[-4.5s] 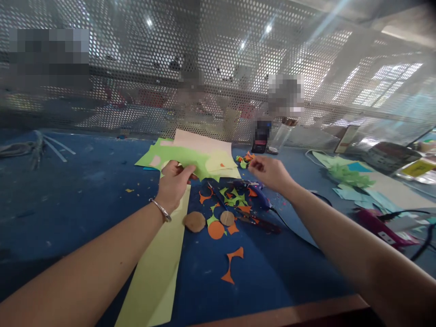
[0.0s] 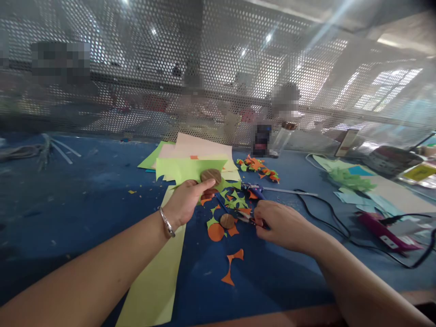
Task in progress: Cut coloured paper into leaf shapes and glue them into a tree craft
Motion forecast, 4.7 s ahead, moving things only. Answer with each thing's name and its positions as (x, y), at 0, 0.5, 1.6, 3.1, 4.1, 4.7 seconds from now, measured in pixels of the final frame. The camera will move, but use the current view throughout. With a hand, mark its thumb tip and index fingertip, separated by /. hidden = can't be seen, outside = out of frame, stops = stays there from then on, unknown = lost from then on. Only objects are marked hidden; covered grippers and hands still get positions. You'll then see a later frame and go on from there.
green paper sheet: (188, 170) (190, 171) (207, 181) (210, 176) (215, 169) (215, 169)
larger brown cardboard circle: (211, 178) (214, 179) (232, 190) (233, 193) (230, 197) (231, 197)
scissors: (248, 218) (255, 183) (248, 186) (252, 190) (252, 195) (252, 196)
left hand: (219, 179)/(217, 186) (222, 181)/(221, 187) (240, 193)/(239, 201) (237, 198)/(231, 211) (234, 200)/(224, 208) (235, 200)/(226, 208)
right hand: (263, 225)/(263, 227) (254, 192)/(263, 197) (250, 192)/(247, 194) (252, 197)/(254, 205) stops

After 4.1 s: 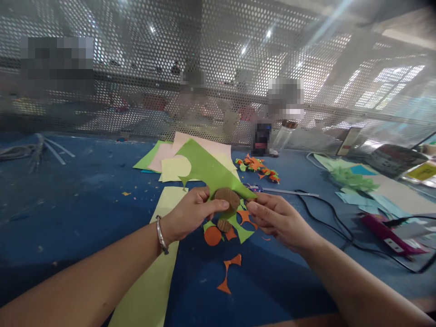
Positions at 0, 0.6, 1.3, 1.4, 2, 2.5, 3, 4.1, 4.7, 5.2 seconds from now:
green paper sheet: (210, 171) (210, 171) (216, 172) (219, 172) (225, 169) (233, 170) (239, 173) (231, 171) (226, 186) (230, 191)
larger brown cardboard circle: (226, 201) (227, 201) (229, 204) (230, 202) (229, 203) (228, 204) (227, 206) (223, 201) (228, 214) (227, 205)
left hand: (230, 204)/(220, 212) (231, 205)/(222, 213) (235, 208)/(231, 213) (235, 207)/(234, 207) (234, 208)/(238, 206) (232, 208)/(239, 205) (230, 212)/(231, 217) (224, 206)/(232, 207) (224, 221)/(228, 227) (235, 212)/(234, 214)
right hand: (247, 204)/(252, 211) (247, 203)/(252, 211) (247, 204)/(250, 212) (247, 204)/(251, 212) (248, 204)/(252, 213) (249, 204)/(254, 214) (250, 206)/(260, 217) (247, 207)/(256, 216) (234, 214)/(239, 215) (236, 208)/(240, 207)

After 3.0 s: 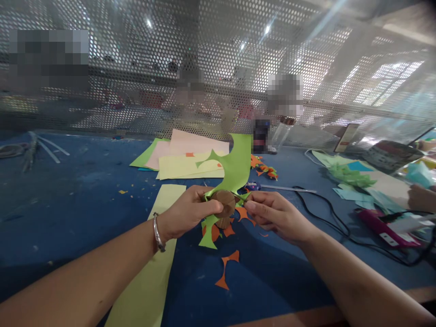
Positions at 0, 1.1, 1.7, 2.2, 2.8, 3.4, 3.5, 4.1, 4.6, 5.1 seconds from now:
green paper sheet: (235, 170) (227, 168) (222, 183) (227, 188) (233, 170) (250, 176) (254, 179) (248, 183) (236, 193) (244, 181)
larger brown cardboard circle: (223, 203) (219, 198) (225, 211) (223, 203) (220, 189) (226, 199) (227, 201) (225, 205) (223, 208) (218, 197)
scissors: (244, 201) (242, 199) (240, 203) (245, 195) (240, 191) (242, 198) (242, 199) stops
left hand: (226, 209)/(227, 214) (220, 203)/(228, 204) (220, 218)/(224, 224) (231, 209)/(231, 211) (225, 191)/(231, 186) (232, 201)/(238, 198) (233, 203)/(238, 202) (231, 207)/(234, 207) (228, 210)/(227, 218) (226, 200)/(230, 195)
right hand: (247, 203)/(257, 214) (244, 204)/(252, 213) (231, 211)/(236, 212) (232, 205)/(237, 204) (238, 196)/(238, 205) (244, 196)/(245, 215) (244, 196)/(246, 215) (242, 200)/(248, 219) (240, 205)/(250, 222) (241, 203)/(250, 216)

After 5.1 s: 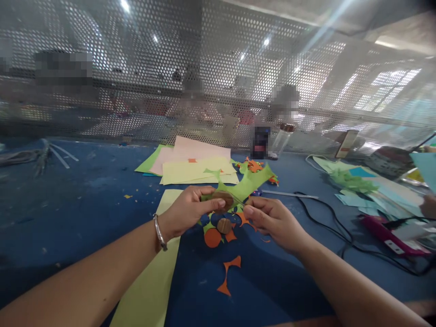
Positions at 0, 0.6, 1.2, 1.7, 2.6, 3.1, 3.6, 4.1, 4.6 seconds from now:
green paper sheet: (245, 186) (237, 193) (246, 194) (243, 195) (242, 202) (237, 204) (225, 225) (230, 223) (219, 200)
larger brown cardboard circle: (221, 201) (226, 208) (229, 214) (232, 212) (233, 220) (234, 220) (231, 212) (241, 207) (238, 206)
scissors: (243, 206) (243, 207) (245, 209) (246, 209) (247, 213) (246, 214) (248, 201) (260, 202) (259, 201)
left hand: (228, 204)/(232, 199) (231, 211)/(233, 213) (235, 216)/(237, 219) (237, 215)/(240, 215) (239, 222)/(240, 227) (238, 226)/(239, 228) (239, 216)/(239, 214) (239, 207)/(240, 208) (250, 213)/(251, 200)
right hand: (243, 207)/(252, 220) (245, 207)/(251, 224) (245, 209)/(254, 227) (246, 211)/(257, 226) (247, 216)/(258, 230) (246, 220)/(255, 231) (246, 213)/(254, 217) (247, 209)/(251, 209) (249, 210)/(252, 211)

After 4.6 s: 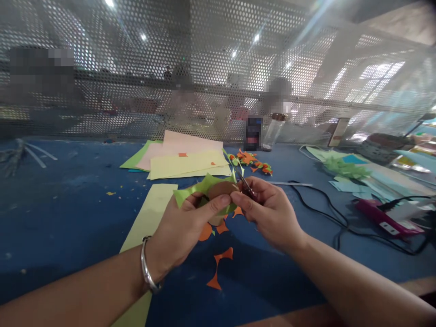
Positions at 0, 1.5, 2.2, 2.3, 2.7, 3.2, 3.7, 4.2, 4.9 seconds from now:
green paper sheet: (201, 187) (209, 183) (206, 180) (207, 178) (211, 174) (210, 172) (217, 179) (221, 184) (216, 180)
larger brown cardboard circle: (222, 193) (221, 198) (217, 197) (217, 196) (215, 192) (212, 189) (218, 196) (220, 201) (218, 197)
scissors: (245, 185) (239, 188) (237, 189) (236, 189) (236, 186) (236, 184) (240, 180) (251, 182) (235, 194)
left hand: (234, 198)/(236, 185) (229, 204)/(231, 196) (226, 201)/(228, 197) (226, 201)/(227, 197) (224, 196)/(224, 194) (221, 193)/(221, 187) (226, 201)/(229, 194) (228, 206)/(228, 202) (228, 201)/(230, 200)
right hand: (233, 195)/(239, 198) (240, 195)/(241, 215) (238, 195)/(241, 214) (238, 194)/(241, 213) (239, 190)/(243, 210) (241, 189)/(244, 209) (239, 189)/(244, 198) (239, 186)/(242, 191) (234, 197)/(237, 212)

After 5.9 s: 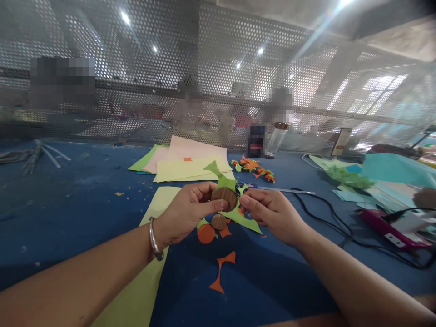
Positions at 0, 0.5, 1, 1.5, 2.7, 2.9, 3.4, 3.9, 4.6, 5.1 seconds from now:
green paper sheet: (225, 182) (228, 182) (233, 183) (235, 185) (235, 191) (236, 191) (245, 221) stops
larger brown cardboard circle: (224, 199) (222, 197) (223, 200) (221, 196) (219, 201) (219, 200) (220, 204) (222, 207) (216, 204) (204, 216)
left hand: (231, 204)/(232, 199) (230, 203)/(231, 200) (231, 205)/(230, 205) (227, 202)/(229, 198) (226, 208)/(223, 209) (225, 208)/(222, 208) (225, 211)/(225, 211) (224, 214)/(224, 217) (221, 211)/(223, 198) (212, 226)/(211, 210)

